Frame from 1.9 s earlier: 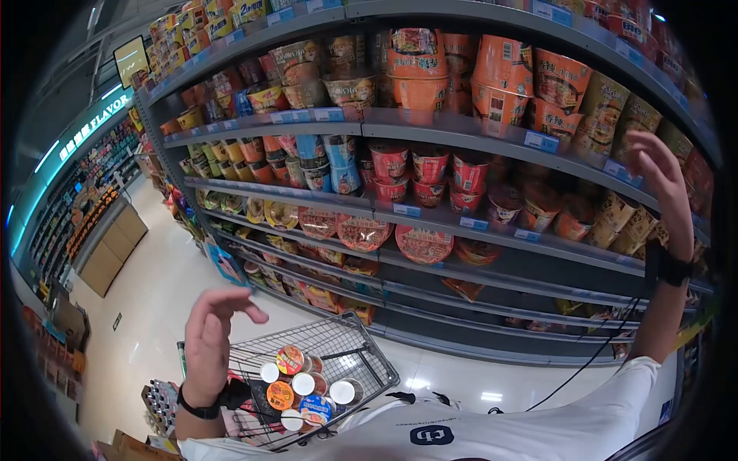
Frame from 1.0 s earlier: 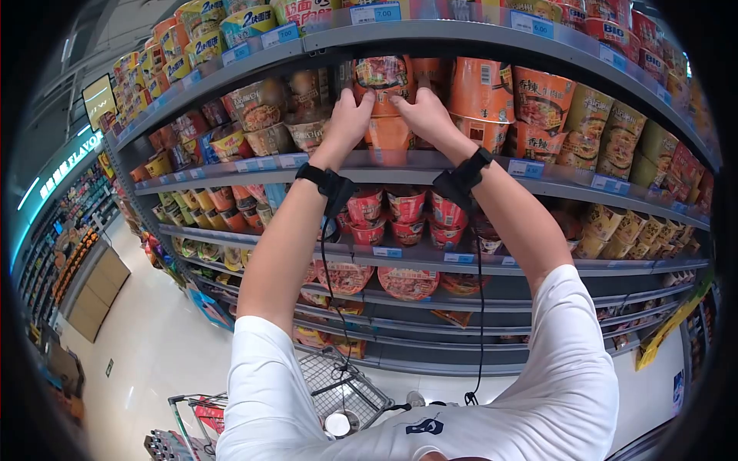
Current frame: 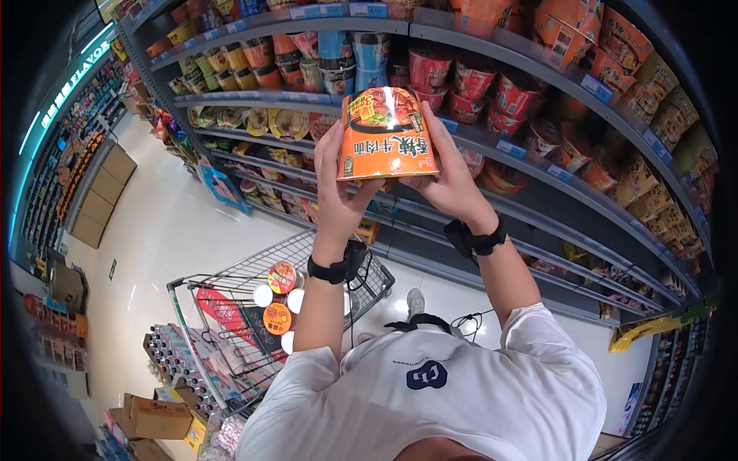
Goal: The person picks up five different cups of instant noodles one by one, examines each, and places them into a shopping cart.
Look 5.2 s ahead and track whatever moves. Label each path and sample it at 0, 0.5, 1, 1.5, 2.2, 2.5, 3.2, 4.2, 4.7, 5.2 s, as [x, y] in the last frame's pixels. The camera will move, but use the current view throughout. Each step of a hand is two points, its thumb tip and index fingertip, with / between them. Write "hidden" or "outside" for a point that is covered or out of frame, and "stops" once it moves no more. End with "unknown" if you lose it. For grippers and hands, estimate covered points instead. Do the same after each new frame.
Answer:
orange instant noodle cup: [386, 135] [375, 161] [391, 161] [381, 177] [366, 183] [380, 183] [395, 188] [358, 261] [347, 267] [329, 266]
left hand: [386, 177]/[339, 123] [334, 165]/[347, 150] [400, 183]/[361, 153] [382, 192]/[343, 167] [379, 201]/[340, 181] [383, 202]/[348, 182] [393, 198]/[361, 186] [371, 273]/[334, 269] [357, 274]/[328, 271] [334, 269]/[314, 270]
right hand: [400, 180]/[424, 105] [413, 168]/[397, 151] [416, 186]/[407, 147] [390, 185]/[390, 153] [401, 173]/[389, 152] [394, 182]/[397, 155] [426, 185]/[416, 160] [369, 253]/[362, 259] [353, 261]/[353, 265] [331, 257]/[333, 264]

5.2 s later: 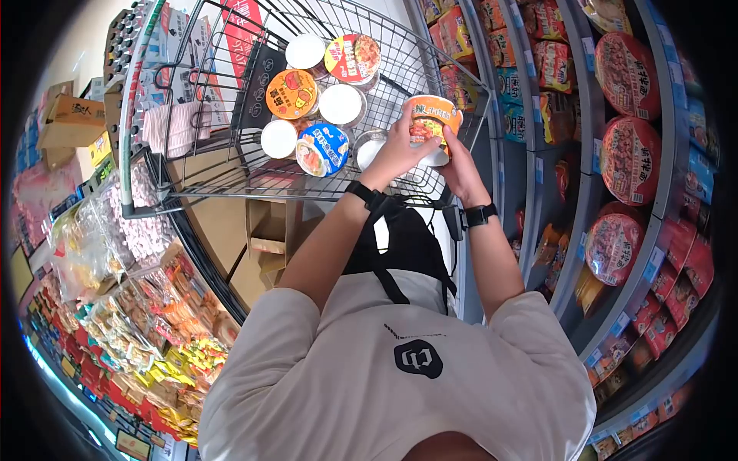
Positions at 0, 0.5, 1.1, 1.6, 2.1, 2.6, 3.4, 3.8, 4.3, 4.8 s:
orange instant noodle cup: [431, 127] [403, 107] [403, 104] [389, 112] stops
left hand: [435, 142]/[408, 104] [395, 105]/[386, 86] [399, 92]/[386, 92] [387, 110]/[380, 103] [383, 119]/[375, 113] [365, 143]/[364, 137] [349, 221]/[345, 207] [297, 329]/[291, 302] [213, 394]/[208, 375] [424, 298]/[429, 284]
right hand: [450, 128]/[435, 128] [424, 90]/[402, 100] [419, 87]/[403, 99] [406, 97]/[396, 108] [394, 109]/[400, 108] [414, 145]/[414, 142] [452, 251]/[450, 241] [451, 288]/[452, 288] [463, 265]/[458, 269] [546, 304]/[548, 295]

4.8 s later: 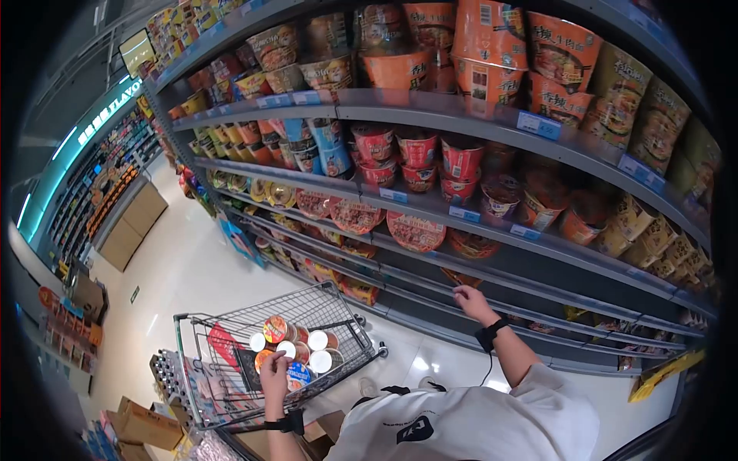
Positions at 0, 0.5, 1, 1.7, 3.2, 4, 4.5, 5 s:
orange instant noodle cup: [398, 71] [398, 71] [398, 71] [395, 66] [341, 221] [341, 233] [327, 247] [306, 269]
left hand: [282, 357]/[284, 353] [251, 246]/[265, 232] [324, 138]/[329, 126] [389, 88]/[364, 70] [330, 237]/[313, 211] [325, 247]/[322, 222] [316, 258]/[317, 248] [288, 276]/[289, 273]
right hand: [456, 295]/[455, 291] [514, 191]/[507, 178] [417, 97]/[435, 73] [390, 80]/[421, 69] [346, 224]/[361, 201] [350, 234]/[356, 210] [340, 276]/[345, 221] [318, 258]/[314, 250]

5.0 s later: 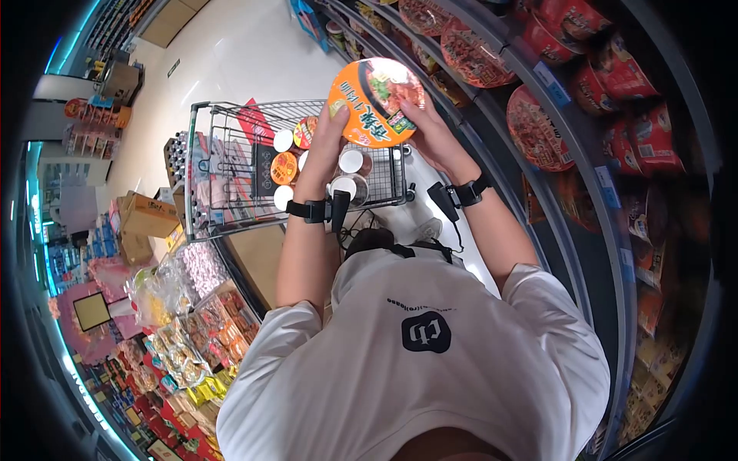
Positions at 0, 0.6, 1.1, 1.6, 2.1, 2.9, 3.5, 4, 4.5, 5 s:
orange instant noodle cup: [376, 104] [334, 146] [340, 158] [342, 163] [348, 172] stops
left hand: [345, 106]/[349, 97] [325, 146]/[331, 152] [335, 164]/[333, 175] [336, 169]/[335, 179] [343, 177]/[345, 188] [343, 178]/[342, 191] [332, 187]/[328, 186] [322, 203]/[320, 201] [353, 215]/[356, 213] [439, 190]/[447, 183]
right hand: [403, 102]/[401, 81] [338, 140]/[340, 138] [339, 149]/[346, 146] [342, 155]/[347, 151] [344, 162]/[347, 160] [348, 169]/[352, 164] [353, 167]/[364, 157] [410, 189]/[411, 184] [515, 264]/[514, 258] [634, 370]/[641, 361]

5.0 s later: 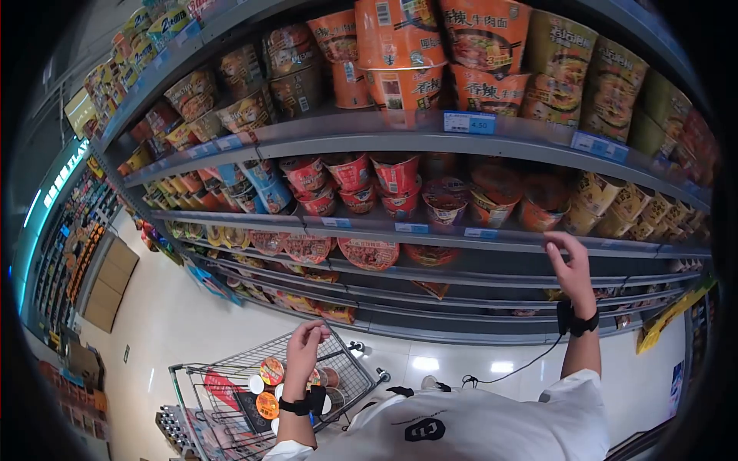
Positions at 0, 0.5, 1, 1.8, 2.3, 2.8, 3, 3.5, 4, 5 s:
orange instant noodle cup: [398, 32] [398, 32] [398, 32] [357, 39] [321, 260] [343, 290] [349, 277] [356, 282] [354, 288] [325, 308]
left hand: [318, 328]/[322, 322] [281, 314]/[293, 296] [359, 114]/[353, 94] [350, 91]/[297, 60] [279, 275]/[294, 248] [339, 309]/[319, 278] [343, 295]/[332, 279] [335, 305]/[337, 272] [348, 306]/[333, 275] [333, 322]/[305, 305]
right hand: [551, 245]/[548, 236] [560, 68]/[548, 50] [442, 86]/[455, 37] [393, 101]/[403, 28] [338, 254]/[333, 233] [388, 254]/[354, 277] [365, 294]/[363, 261] [379, 293]/[387, 255] [369, 307]/[399, 257] [354, 314]/[346, 281]

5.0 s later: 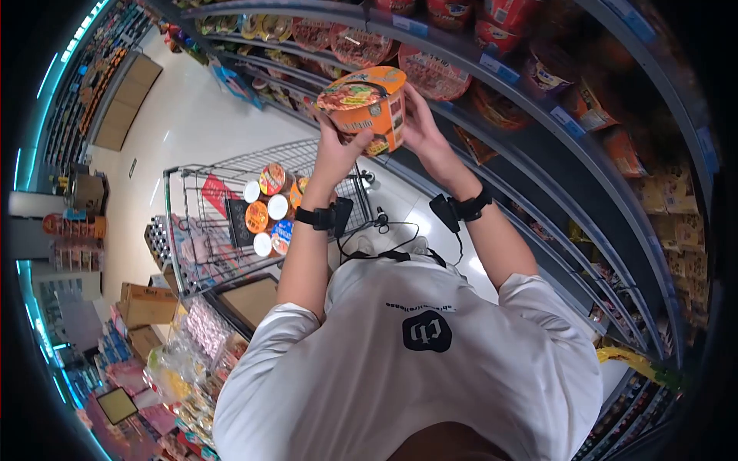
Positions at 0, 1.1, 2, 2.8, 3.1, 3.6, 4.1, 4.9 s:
orange instant noodle cup: [364, 109] [305, 153] [314, 161] stops
left hand: [370, 129]/[340, 101] [299, 160]/[292, 145] [311, 173]/[300, 171] [308, 178]/[299, 175] [306, 178]/[300, 175] [306, 178]/[297, 175] [307, 179]/[295, 173] [320, 220]/[315, 207]
right hand: [406, 124]/[405, 86] [310, 159]/[318, 142] [327, 164]/[330, 167] [320, 163]/[322, 162] [320, 163]/[322, 162] [328, 167]/[331, 167] [329, 172]/[334, 174] [344, 214]/[348, 214]

